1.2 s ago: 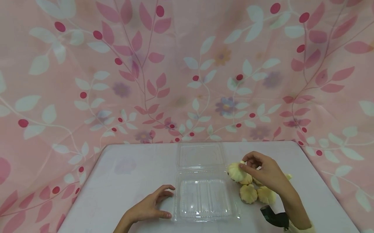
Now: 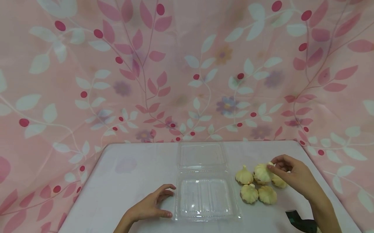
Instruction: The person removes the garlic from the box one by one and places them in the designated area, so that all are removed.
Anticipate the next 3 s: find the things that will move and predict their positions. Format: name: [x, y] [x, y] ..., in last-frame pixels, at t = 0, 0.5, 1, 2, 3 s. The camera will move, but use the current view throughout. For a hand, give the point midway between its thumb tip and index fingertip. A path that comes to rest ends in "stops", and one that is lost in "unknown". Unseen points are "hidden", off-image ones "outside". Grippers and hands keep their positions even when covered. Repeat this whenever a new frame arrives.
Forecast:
garlic bulb: [263, 173] [273, 176] [280, 180] [285, 190] [286, 194]
right hand: [269, 166] [280, 169] [285, 174] [291, 183] [291, 187]

